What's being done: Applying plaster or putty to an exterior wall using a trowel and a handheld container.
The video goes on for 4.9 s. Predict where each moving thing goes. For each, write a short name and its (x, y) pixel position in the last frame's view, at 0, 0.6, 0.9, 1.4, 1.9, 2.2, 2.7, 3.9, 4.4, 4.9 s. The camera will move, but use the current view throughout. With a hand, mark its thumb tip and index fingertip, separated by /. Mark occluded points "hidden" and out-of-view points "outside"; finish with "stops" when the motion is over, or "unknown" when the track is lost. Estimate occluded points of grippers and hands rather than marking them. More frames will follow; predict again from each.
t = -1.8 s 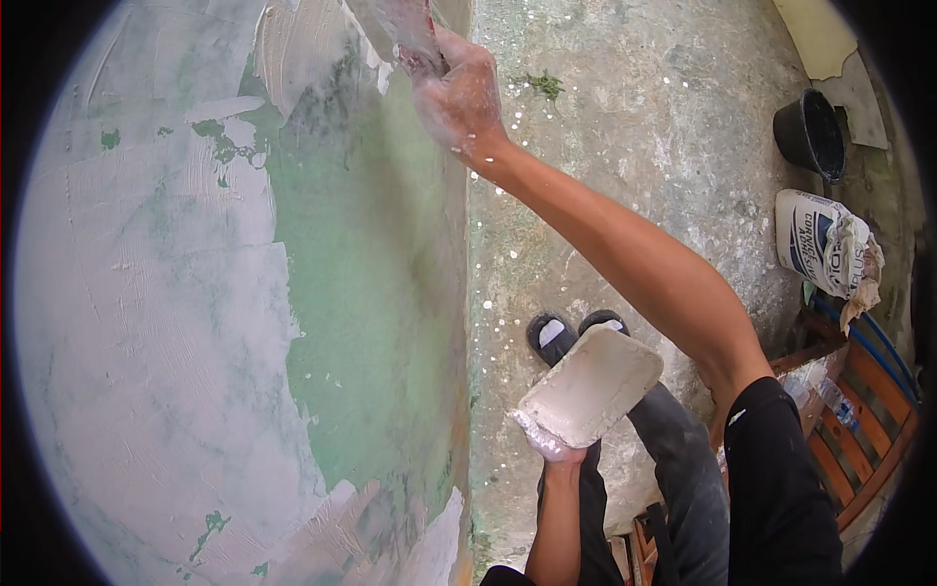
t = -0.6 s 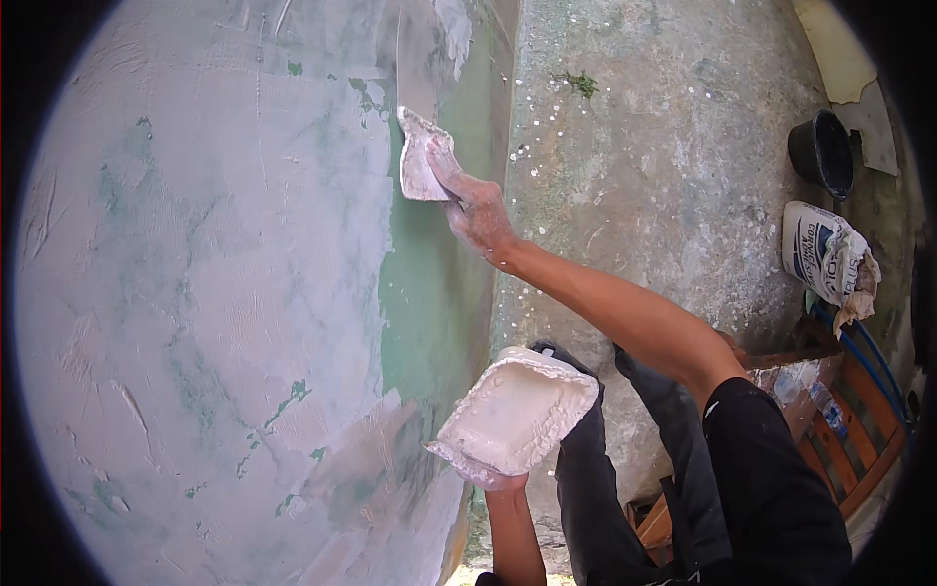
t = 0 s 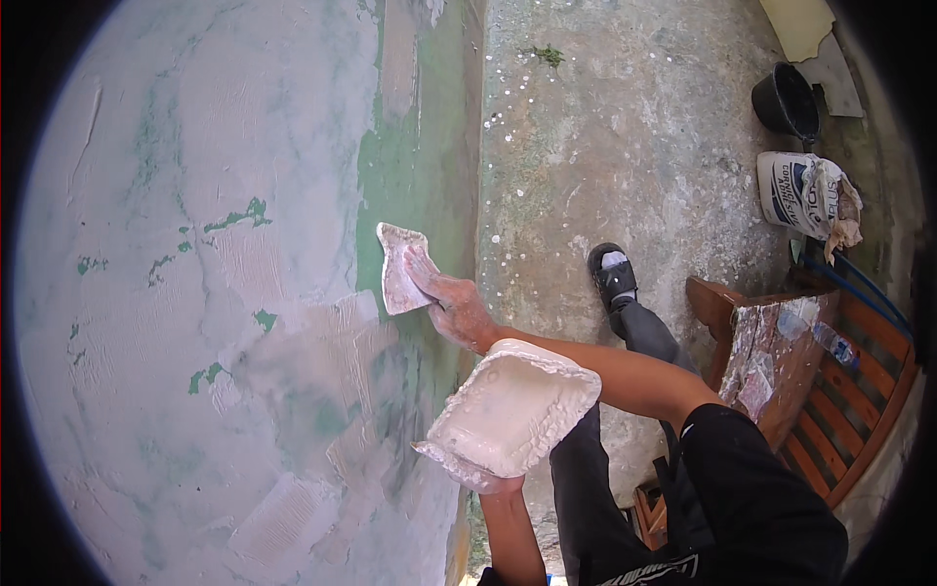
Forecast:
plaster-covered putty scraper: (406, 270) (537, 279) (546, 119) outside (407, 125) (428, 165) (413, 186) (410, 144) (478, 131) (418, 276)
rectangular plastic tub of plaster: (509, 412) (490, 450) (501, 399) (540, 331) (529, 354) (504, 378) (499, 380) (521, 393) (488, 462) (489, 490)
left hand: (424, 451)/(461, 398) (407, 483)/(445, 435) (409, 429)/(451, 385) (438, 375)/(479, 320) (431, 389)/(467, 321) (395, 414)/(435, 347) (396, 414)/(434, 348) (429, 432)/(461, 365) (411, 492)/(435, 441) (417, 518)/(446, 470)
right hand: (435, 305)/(413, 267) (533, 306)/(530, 294) (545, 143)/(540, 131) outside (449, 153)/(402, 105) (463, 182)/(429, 142) (445, 215)/(415, 170) (433, 189)/(413, 146) (490, 172)/(481, 140) (446, 305)/(416, 272)

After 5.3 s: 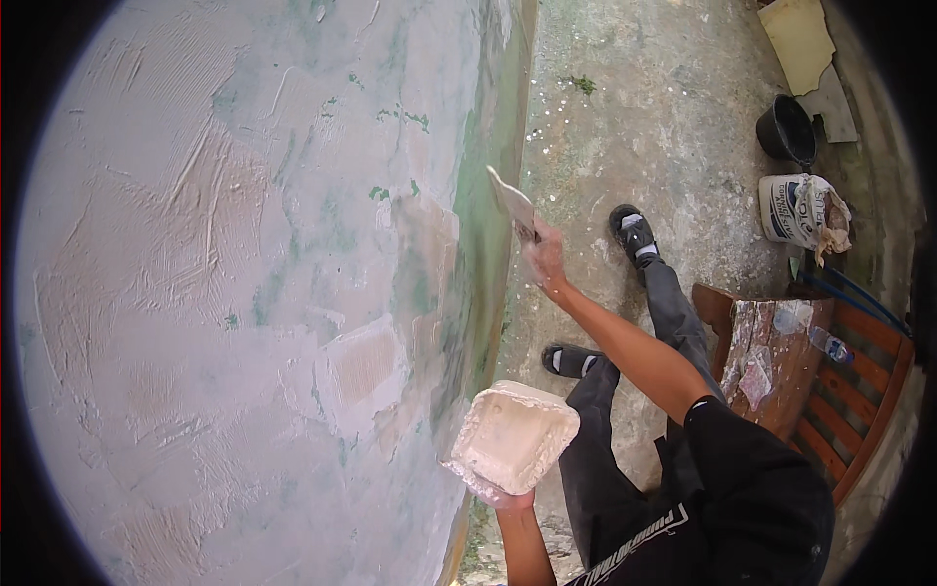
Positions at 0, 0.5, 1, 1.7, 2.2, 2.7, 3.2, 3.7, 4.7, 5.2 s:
plaster-covered putty scraper: (514, 204) (480, 331) (492, 193) (475, 130) (575, 225) outside (658, 28) (601, 80) (493, 108) (470, 170)
rectangular plastic tub of plaster: (512, 439) (520, 441) (540, 426) (556, 377) (582, 341) (629, 365) (658, 439) (662, 337) (500, 371) (494, 385)
left hand: (450, 467)/(472, 424) (462, 475)/(480, 433) (478, 464)/(494, 417) (495, 433)/(510, 378) (507, 432)/(518, 359) (520, 517)/(526, 423) (579, 550)/(583, 485) (561, 455)/(584, 358) (422, 378)/(454, 343) (411, 380)/(446, 352)
right hand: (521, 237)/(512, 213) (510, 333)/(490, 311) (512, 222)/(490, 186) (490, 159)/(479, 121) (592, 244)/(575, 234) outside (683, 32)/(651, 13) (613, 86)/(599, 79) (505, 130)/(499, 109) (486, 181)/(466, 157)

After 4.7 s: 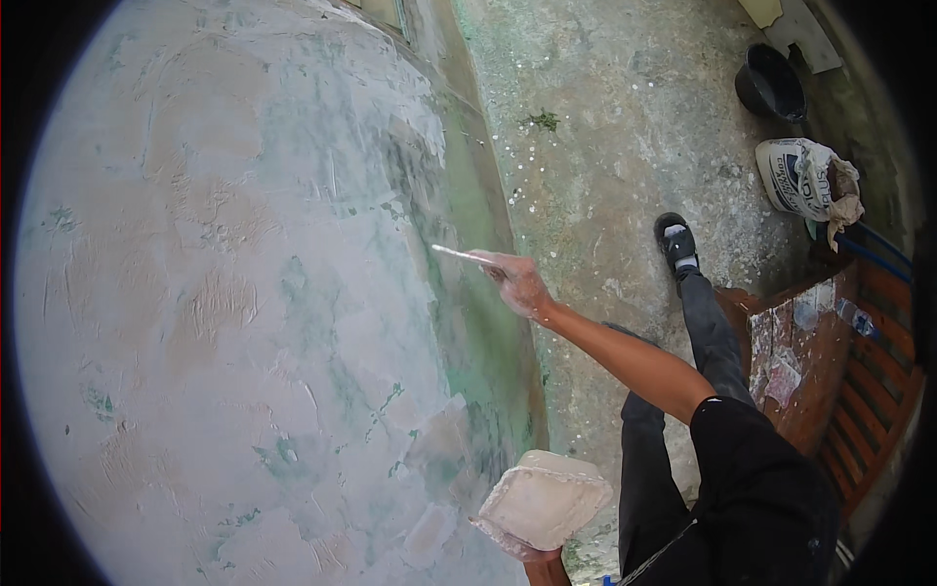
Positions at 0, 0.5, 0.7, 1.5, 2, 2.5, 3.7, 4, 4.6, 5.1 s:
plaster-covered putty scraper: (466, 256) (469, 333) (468, 222) (421, 211) (449, 288) (475, 351) (438, 231) (465, 345) (665, 273) hidden
rectangular plastic tub of plaster: (543, 501) (544, 498) (553, 494) (549, 491) (536, 460) (507, 443) (543, 470) (559, 465) (590, 491) outside
left hand: (489, 527)/(505, 488) (482, 517)/(502, 483) (493, 515)/(514, 477) (487, 515)/(511, 477) (479, 483)/(493, 447) (463, 473)/(477, 435) (498, 504)/(508, 464) (511, 502)/(522, 459) (525, 545)/(541, 499) outside
right hand: (486, 275)/(471, 257) (488, 333)/(461, 326) (488, 248)/(471, 230) (449, 229)/(430, 209) (470, 301)/(449, 288) (497, 357)/(472, 346) (473, 245)/(446, 225) (491, 349)/(467, 345) (682, 287)/(665, 271) unknown

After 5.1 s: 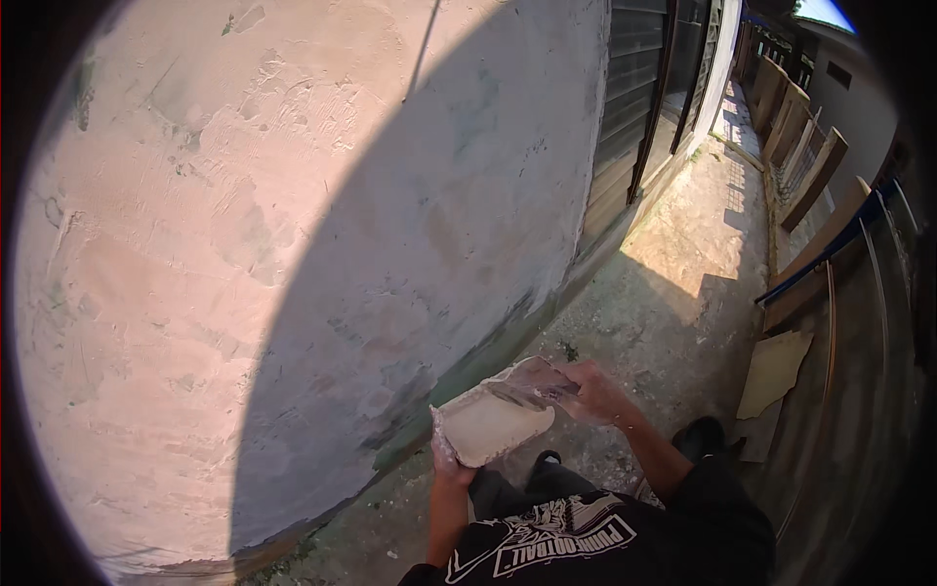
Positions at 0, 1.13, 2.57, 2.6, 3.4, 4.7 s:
plaster-covered putty scraper: (533, 384) (435, 452) (473, 234) (470, 231) (436, 237) (427, 294)
rectangular plastic tub of plaster: (493, 422) (433, 432) (398, 433) (398, 432) hidden (415, 418)
left hand: (432, 415)/(467, 402) (375, 427)/(415, 413) (339, 435)/(369, 419) (340, 435)/(368, 419) unknown
right hand: (550, 394)/(542, 382) (466, 442)/(441, 439) (473, 254)/(478, 247) (468, 250)/(473, 242) (438, 269)/(438, 248) (436, 306)/(434, 299)

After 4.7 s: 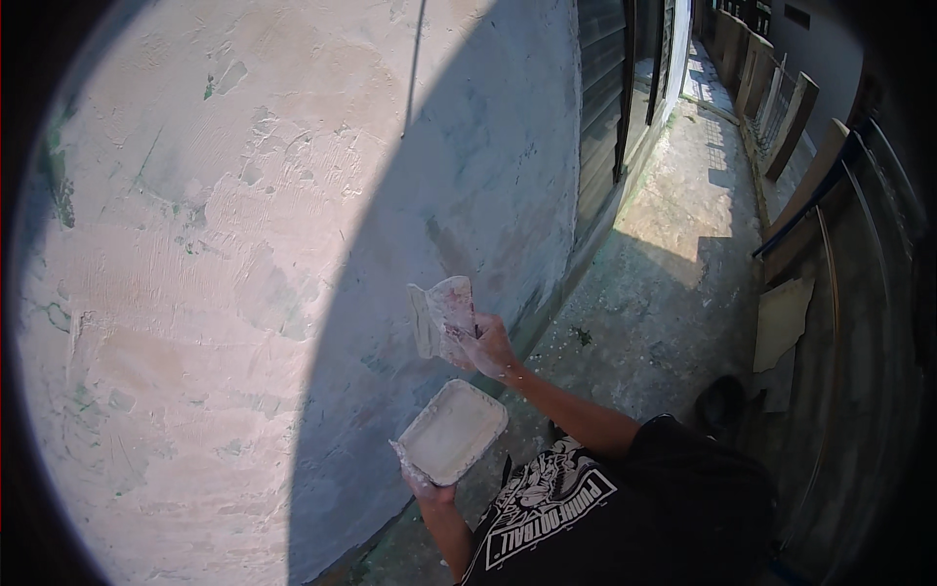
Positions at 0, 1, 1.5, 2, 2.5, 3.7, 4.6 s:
plaster-covered putty scraper: (445, 315) (572, 372) (675, 325) (706, 245) (717, 171) (733, 116) (717, 79)
rectangular plastic tub of plaster: (452, 432) (565, 407) (655, 319) (696, 255) (711, 191) (734, 130) (716, 89)
left hand: (401, 447)/(422, 426) (500, 385)/(537, 374) (615, 307)/(645, 304) (662, 229)/(687, 239) (685, 163)/(706, 180) (715, 112)/(732, 125) (703, 78)/(713, 84)
right hand: (456, 326)/(452, 319) (602, 374)/(589, 363) (698, 330)/(692, 316) (728, 253)/(718, 241) (730, 180)/(727, 174) (743, 122)/(743, 121) (727, 84)/(726, 84)

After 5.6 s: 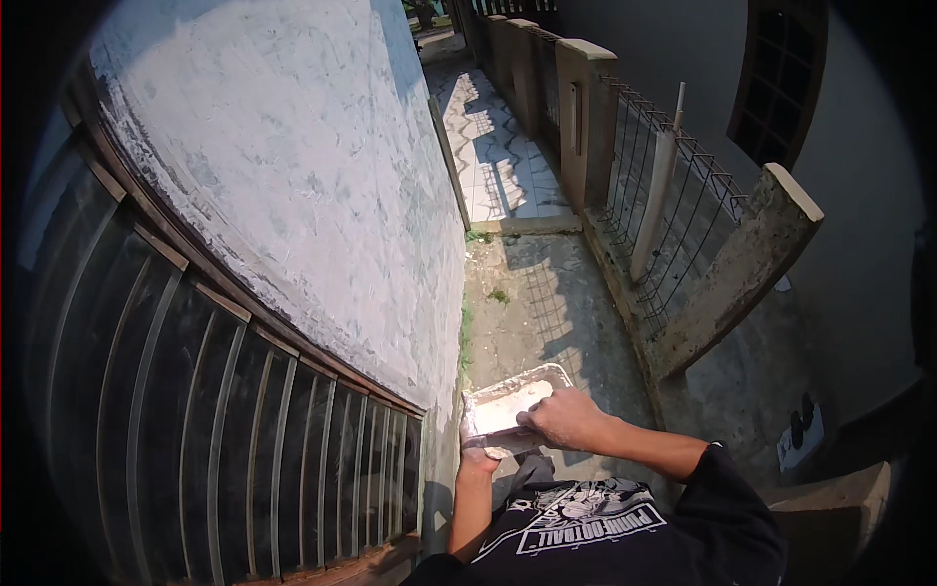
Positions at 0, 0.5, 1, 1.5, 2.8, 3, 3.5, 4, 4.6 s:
plaster-covered putty scraper: (502, 429) (497, 300) (512, 161) (495, 134) (421, 96) (425, 88) (418, 93) stops
rectangular plastic tub of plaster: (517, 412) (507, 309) (490, 219) (472, 169) (442, 128) stops
left hand: (468, 406)/(500, 394) (465, 300)/(492, 291) (456, 215)/(475, 207) (445, 170)/(458, 164) (431, 125)/(428, 134) (425, 133)/(428, 133) (425, 143)/(427, 140) (428, 137)/(431, 137) (433, 134)/(432, 136)
right hand: (540, 428)/(533, 423) (522, 302)/(515, 297) (517, 158)/(516, 167) (497, 129)/(493, 132) (420, 90)/(420, 95) (426, 83)/(424, 87) (418, 86)/(416, 91) (418, 92)/(417, 96) (424, 94)/(423, 98)

